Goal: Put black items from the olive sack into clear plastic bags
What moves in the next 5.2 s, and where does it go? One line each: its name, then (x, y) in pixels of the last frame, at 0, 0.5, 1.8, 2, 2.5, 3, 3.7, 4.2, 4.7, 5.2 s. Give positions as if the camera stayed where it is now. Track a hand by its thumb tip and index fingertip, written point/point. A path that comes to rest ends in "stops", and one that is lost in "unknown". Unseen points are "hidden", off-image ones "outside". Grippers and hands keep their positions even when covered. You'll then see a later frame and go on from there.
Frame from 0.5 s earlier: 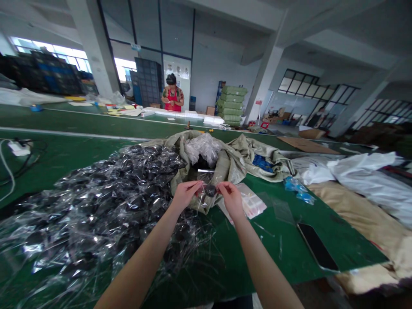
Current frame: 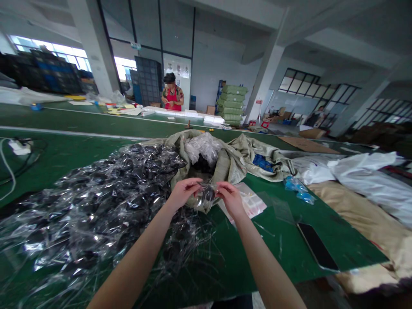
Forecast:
clear bag with black item inside: (207, 192) (209, 195) (212, 192) (211, 190) (209, 189) (208, 193) (150, 180) hidden hidden hidden
black oval item: hidden hidden hidden hidden hidden hidden hidden hidden (204, 158) (208, 216)
left hand: (200, 186)/(202, 183) (201, 189)/(201, 186) (203, 189)/(199, 193) (206, 191)/(204, 190) (206, 189)/(206, 195) (204, 194)/(205, 197) (144, 189)/(146, 181) (205, 169)/(203, 168) (213, 162)/(210, 159) (210, 220)/(212, 214)
right hand: (218, 188)/(218, 186) (218, 190)/(218, 190) (223, 186)/(220, 189) (222, 185)/(220, 188) (221, 186)/(219, 192) (217, 193)/(213, 190) (231, 208)/(230, 208) (228, 211)/(227, 209) (230, 211)/(226, 210) (243, 199)/(240, 199)

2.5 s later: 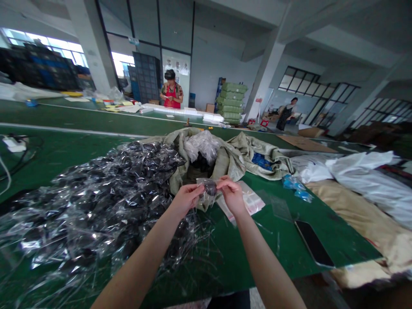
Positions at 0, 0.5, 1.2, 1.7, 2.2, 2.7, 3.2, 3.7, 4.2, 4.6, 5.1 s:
clear bag with black item inside: (208, 187) (207, 191) (149, 178) hidden hidden hidden hidden hidden hidden hidden hidden
black oval item: hidden hidden hidden hidden (203, 156) (207, 214) (208, 204) hidden hidden hidden hidden
clear plastic bag: hidden hidden hidden (227, 202) (227, 202) (232, 198) (236, 202) (223, 204) (218, 201) (223, 203) (219, 199)
left hand: (205, 186)/(205, 193) (203, 192)/(204, 195) (143, 187)/(145, 179) (204, 167)/(202, 166) (212, 160)/(209, 157) (209, 218)/(211, 212) (208, 208)/(212, 202) (218, 198)/(217, 203) (209, 192)/(207, 196) (220, 204)/(219, 198) (217, 202)/(217, 197)
right hand: (220, 184)/(218, 190) (216, 191)/(211, 188) (230, 206)/(229, 206) (226, 209)/(226, 207) (228, 209)/(225, 208) (242, 197)/(238, 197) (252, 194)/(253, 198) (231, 194)/(232, 198) (228, 198)/(230, 197) (224, 194)/(227, 199) (224, 201)/(222, 193)

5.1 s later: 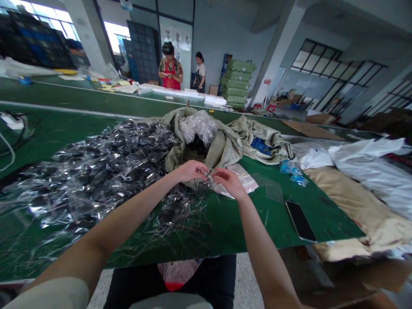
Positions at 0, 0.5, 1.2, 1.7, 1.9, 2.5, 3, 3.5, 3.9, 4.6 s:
black oval item: hidden hidden hidden hidden hidden (212, 175) (209, 161) (207, 167) stops
clear plastic bag: (211, 178) (210, 174) (203, 160) (198, 152) (195, 154) (195, 166) (195, 170) (194, 165) (190, 162) (192, 161)
left hand: (207, 179)/(208, 175) (209, 168)/(202, 173) (197, 153)/(196, 156) (193, 149)/(192, 154) (190, 150)/(189, 154) (195, 155)/(193, 158) (201, 164)/(201, 165) stops
right hand: (214, 178)/(214, 172) (212, 169)/(210, 169) (206, 153)/(206, 156) (204, 151)/(204, 153) (205, 165)/(204, 166) (212, 181)/(213, 172) (207, 165)/(213, 161) (207, 173)/(207, 163) stops

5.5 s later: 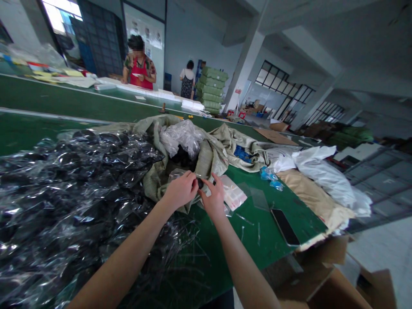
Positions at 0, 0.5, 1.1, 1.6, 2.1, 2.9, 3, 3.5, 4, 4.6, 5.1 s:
black oval item: (200, 183) (198, 180) (197, 177) (195, 166) (193, 165) (192, 164) (193, 168) (193, 174) (185, 180) (186, 187) (183, 180)
clear plastic bag: (182, 179) (192, 187) (196, 183) (196, 169) (194, 164) (192, 163) (192, 167) (192, 168) (185, 177) (187, 181) (185, 171)
left hand: (195, 181)/(194, 183) (192, 177)/(192, 182) (191, 174)/(190, 180) (192, 162)/(190, 168) unknown
right hand: (200, 189)/(202, 180) (197, 186)/(203, 174) (205, 170)/(202, 171) (206, 160)/(205, 160) (203, 158)/(202, 157) (195, 158)/(196, 158) (195, 159)/(196, 159) (194, 157)/(194, 158) (194, 161)/(192, 162) (194, 165)/(195, 166) (194, 173)/(191, 172)

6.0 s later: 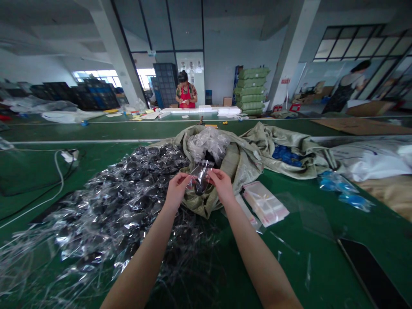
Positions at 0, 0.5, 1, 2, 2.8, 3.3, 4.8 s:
black oval item: (200, 185) (202, 187) (205, 189) (205, 192) (206, 187) stops
clear plastic bag: (201, 177) (202, 180) (205, 185) (204, 187) (204, 181) (203, 173) (203, 180)
left hand: (192, 176)/(192, 179) (191, 178)/(190, 181) (202, 177)/(204, 173) (196, 168)/(197, 168) (197, 179)/(199, 181) (192, 173)/(194, 176) (193, 176)/(195, 172)
right hand: (209, 172)/(210, 172) (213, 170)/(212, 172) (208, 174)/(205, 175) (207, 177)/(203, 179) (218, 167)/(217, 167) (212, 173)/(212, 174) (214, 174)/(213, 171)

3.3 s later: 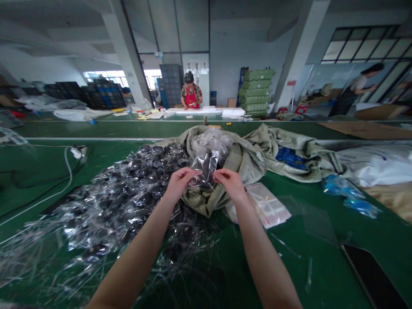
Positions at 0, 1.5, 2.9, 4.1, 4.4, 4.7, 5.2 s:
clear plastic bag: (205, 172) (206, 179) (204, 182) (203, 178) (202, 179) (202, 179) (202, 175)
left hand: (195, 172)/(197, 175) (196, 175)/(198, 171) (190, 165)/(195, 175) (197, 176)/(195, 179) (194, 174)/(194, 179) (199, 180)/(196, 182) (198, 178)/(196, 179)

